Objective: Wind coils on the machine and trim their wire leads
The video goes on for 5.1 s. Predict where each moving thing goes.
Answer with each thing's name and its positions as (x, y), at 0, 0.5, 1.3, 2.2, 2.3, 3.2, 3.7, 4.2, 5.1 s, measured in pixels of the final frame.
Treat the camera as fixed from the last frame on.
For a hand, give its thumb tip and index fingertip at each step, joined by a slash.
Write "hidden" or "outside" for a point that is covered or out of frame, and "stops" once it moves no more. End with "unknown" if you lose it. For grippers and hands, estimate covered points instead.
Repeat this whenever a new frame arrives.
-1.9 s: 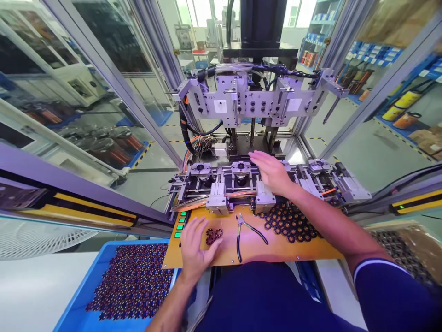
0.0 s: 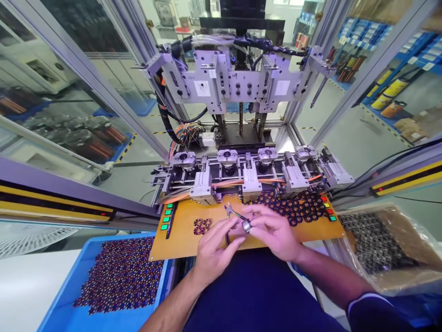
unwound black stator core: (247, 226) (266, 148) (265, 153) stops
unwound black stator core: hidden hidden hidden hidden hidden (244, 223) (238, 227) (304, 151) (303, 150)
left hand: (238, 236)/(238, 219) (197, 221)/(185, 212) (197, 221)/(187, 212) (198, 220)/(189, 212) (198, 220)/(188, 211) (231, 229)/(234, 222) (240, 232)/(240, 223) (200, 225)/(189, 217) (199, 220)/(182, 213)
right hand: (251, 226)/(248, 228) (269, 149)/(266, 151) (269, 150)/(264, 153) (276, 160)/(264, 157) (275, 157)/(265, 156) (248, 225)/(245, 227) (240, 231)/(238, 230) (303, 156)/(300, 157) (309, 149)/(303, 152)

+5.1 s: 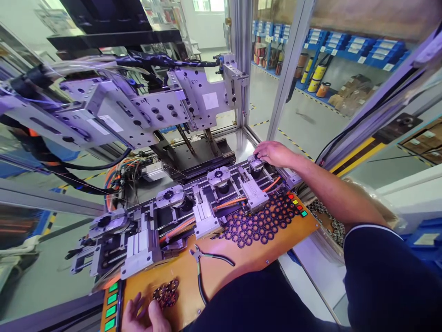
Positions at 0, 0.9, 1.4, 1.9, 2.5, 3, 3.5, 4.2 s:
red-wire wound stator: hidden hidden hidden (152, 321) outside outside outside outside
left hand: (157, 295)/(131, 294) (149, 313)/(134, 305) (162, 316)/(141, 306) (159, 317)/(141, 310) outside unknown
right hand: (260, 157)/(256, 161) (273, 162)/(261, 159) (307, 211)/(305, 209) (307, 207)/(311, 204) (298, 202)/(301, 208) (304, 203)/(304, 202) (315, 230)/(309, 225) outside

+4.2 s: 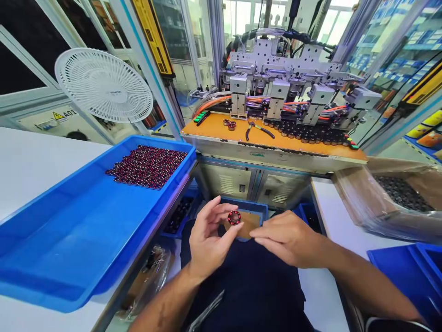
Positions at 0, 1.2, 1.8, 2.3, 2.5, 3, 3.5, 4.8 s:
red-wire wound stator: (234, 218) (246, 195) (249, 200) (247, 202) (252, 205) (250, 208) (254, 210) (254, 211)
left hand: (240, 223)/(220, 196) (246, 204)/(237, 177) (249, 209)/(251, 194) (248, 208)/(249, 196) (251, 213)/(254, 200) (250, 218)/(252, 202) (252, 220)/(255, 206) (254, 219)/(258, 208)
right hand: (257, 241)/(249, 245) (253, 194)/(257, 202) (253, 192)/(260, 198) (259, 198)/(267, 204) (256, 196)/(258, 194) (254, 195)/(261, 201) (259, 205)/(260, 211) (264, 213)/(261, 209)

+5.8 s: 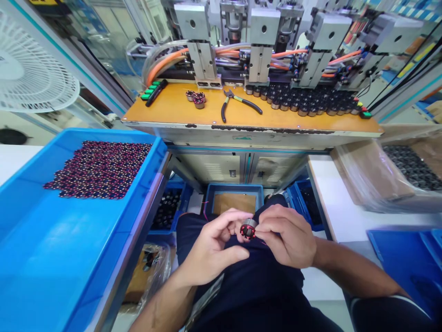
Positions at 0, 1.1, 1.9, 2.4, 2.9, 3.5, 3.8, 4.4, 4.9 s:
red-wire wound stator: (249, 230) (245, 234) (237, 243) (239, 265) (232, 250) (230, 235) (230, 227) (246, 219) (235, 216)
left hand: (250, 253)/(251, 216) (244, 248)/(250, 229) (237, 263)/(246, 235) (226, 255)/(250, 248) (212, 257)/(234, 231) (236, 248)/(217, 245) (235, 240)/(226, 231) (211, 199)/(213, 194) (240, 223)/(240, 208)
right hand: (260, 230)/(257, 235) (257, 237)/(256, 240) (248, 248)/(249, 253) (256, 258)/(249, 265) (251, 245)/(245, 253) (248, 226)/(244, 235) (240, 232)/(248, 244) (245, 223)/(245, 214) (242, 230)/(239, 219)

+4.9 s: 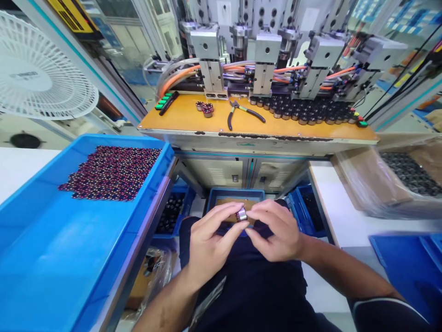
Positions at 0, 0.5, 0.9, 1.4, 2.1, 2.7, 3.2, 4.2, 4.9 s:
green-and-black wire cutters: (238, 109) (238, 109) (238, 109) (238, 109) (246, 124) (261, 236) (252, 235) (260, 233) (254, 232)
red-wire wound stator: (241, 215) (236, 218) (241, 220) (231, 214) (204, 200) (219, 208) (219, 213) (222, 216) (224, 222)
left hand: (245, 223)/(245, 207) (240, 227)/(239, 215) (240, 228)/(244, 217) (234, 226)/(238, 221) (206, 210)/(205, 203) (217, 217)/(221, 212) (218, 225)/(223, 218) (224, 229)/(197, 219) (225, 236)/(201, 221)
right hand: (248, 228)/(245, 218) (254, 214)/(254, 223) (261, 221)/(253, 222) (243, 191)/(248, 197) (253, 141)/(252, 128) (276, 275)/(258, 230) (273, 273)/(247, 228) (284, 270)/(258, 227) (281, 273)/(249, 228)

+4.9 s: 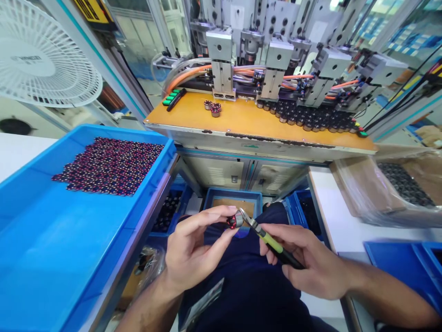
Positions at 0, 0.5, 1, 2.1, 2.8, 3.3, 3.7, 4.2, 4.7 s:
green-and-black wire cutters: (261, 232) (262, 231) (271, 157) (250, 112) (247, 111) (248, 111) (248, 113) (253, 109) (249, 111)
red-wire wound stator: (235, 220) (236, 220) (220, 222) (106, 218) (40, 182) hidden hidden hidden hidden
red-wire wound stator: (215, 110) (215, 110) (215, 110) (215, 110) (215, 110) (215, 110) (213, 110) (198, 137) (230, 209)
left hand: (232, 235)/(217, 218) (234, 233)/(221, 216) (210, 230)/(212, 207) (121, 212)/(116, 207) (53, 176)/(43, 177) (107, 132)/(76, 113) (223, 115)/(213, 101) (210, 139)/(190, 124) (232, 218)/(212, 194)
right hand: (287, 273)/(259, 228) (281, 270)/(253, 231) (277, 179)/(265, 149) (251, 120)/(254, 120) (251, 120)/(253, 119) (250, 118)/(254, 120) (246, 120)/(250, 116) (248, 113)/(249, 107) (262, 229)/(257, 238)

